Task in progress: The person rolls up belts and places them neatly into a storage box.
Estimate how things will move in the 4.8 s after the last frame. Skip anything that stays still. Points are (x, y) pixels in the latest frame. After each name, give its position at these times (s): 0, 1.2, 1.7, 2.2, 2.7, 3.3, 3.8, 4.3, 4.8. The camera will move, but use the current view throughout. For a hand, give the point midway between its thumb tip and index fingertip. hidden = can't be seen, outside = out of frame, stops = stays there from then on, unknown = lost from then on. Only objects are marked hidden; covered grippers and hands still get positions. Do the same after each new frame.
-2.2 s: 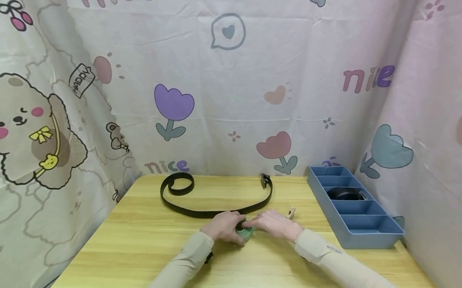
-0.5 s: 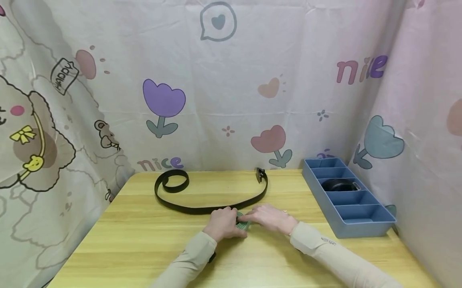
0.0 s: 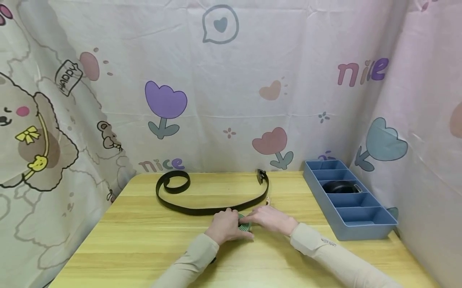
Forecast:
mint green belt with gold buckle: (245, 225) (245, 225) (244, 225) (244, 226) (246, 228) (248, 225) (252, 217) (270, 212) (301, 192)
left hand: (239, 232) (241, 233) (240, 232) (238, 232) (241, 226) (247, 223) (255, 212) (270, 206) (291, 210)
right hand: (241, 227) (242, 233) (241, 235) (241, 233) (244, 234) (248, 235) (252, 225) (268, 218) (304, 195)

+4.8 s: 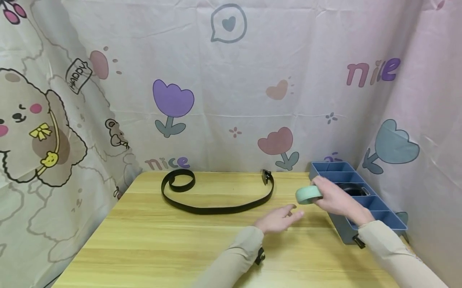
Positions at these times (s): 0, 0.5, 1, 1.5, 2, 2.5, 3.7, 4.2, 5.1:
mint green belt with gold buckle: (308, 194) (349, 189) (351, 202) (349, 203) (360, 206) stops
black leather belt: (206, 210) (206, 210) (206, 210) (206, 210) (206, 210) (206, 210) (247, 222) (243, 220) (243, 225)
left hand: (297, 212) (331, 229) (346, 245) (344, 245) (301, 230) (260, 219) (238, 225) (209, 200) (203, 206)
right hand: (310, 197) (350, 192) (356, 208) (353, 207) (322, 200) (279, 214) (262, 225) (279, 224) (272, 230)

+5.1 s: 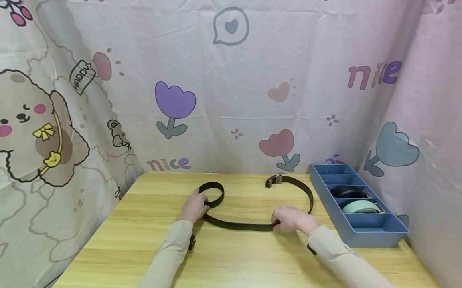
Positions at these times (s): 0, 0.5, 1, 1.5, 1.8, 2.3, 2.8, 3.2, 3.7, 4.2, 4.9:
black leather belt: (244, 226) (239, 232) (254, 233) (231, 232) (233, 234) (275, 228) (274, 218) (278, 234) (305, 236) (293, 237) (297, 243)
left hand: (203, 207) (206, 210) (208, 211) (210, 213) (210, 215) (208, 213) (195, 209) (199, 212) (208, 216) (204, 215) (199, 215)
right hand: (273, 232) (239, 236) (276, 229) (230, 237) (233, 238) (218, 234) (228, 230) (213, 241) (225, 236) (222, 239) (205, 230)

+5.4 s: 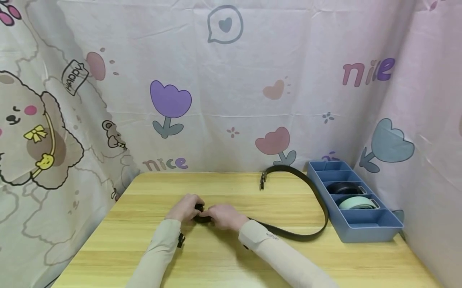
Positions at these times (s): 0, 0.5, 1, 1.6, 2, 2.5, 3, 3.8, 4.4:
black leather belt: (297, 237) (298, 234) (298, 234) (301, 234) (301, 234) (302, 235) (304, 235) (305, 233) (307, 232)
left hand: (195, 215) (196, 217) (201, 219) (201, 216) (200, 220) (202, 222) (206, 222) stops
right hand: (199, 222) (204, 219) (205, 214) (201, 216) (202, 217) (204, 220) (205, 221) (206, 224) (209, 224)

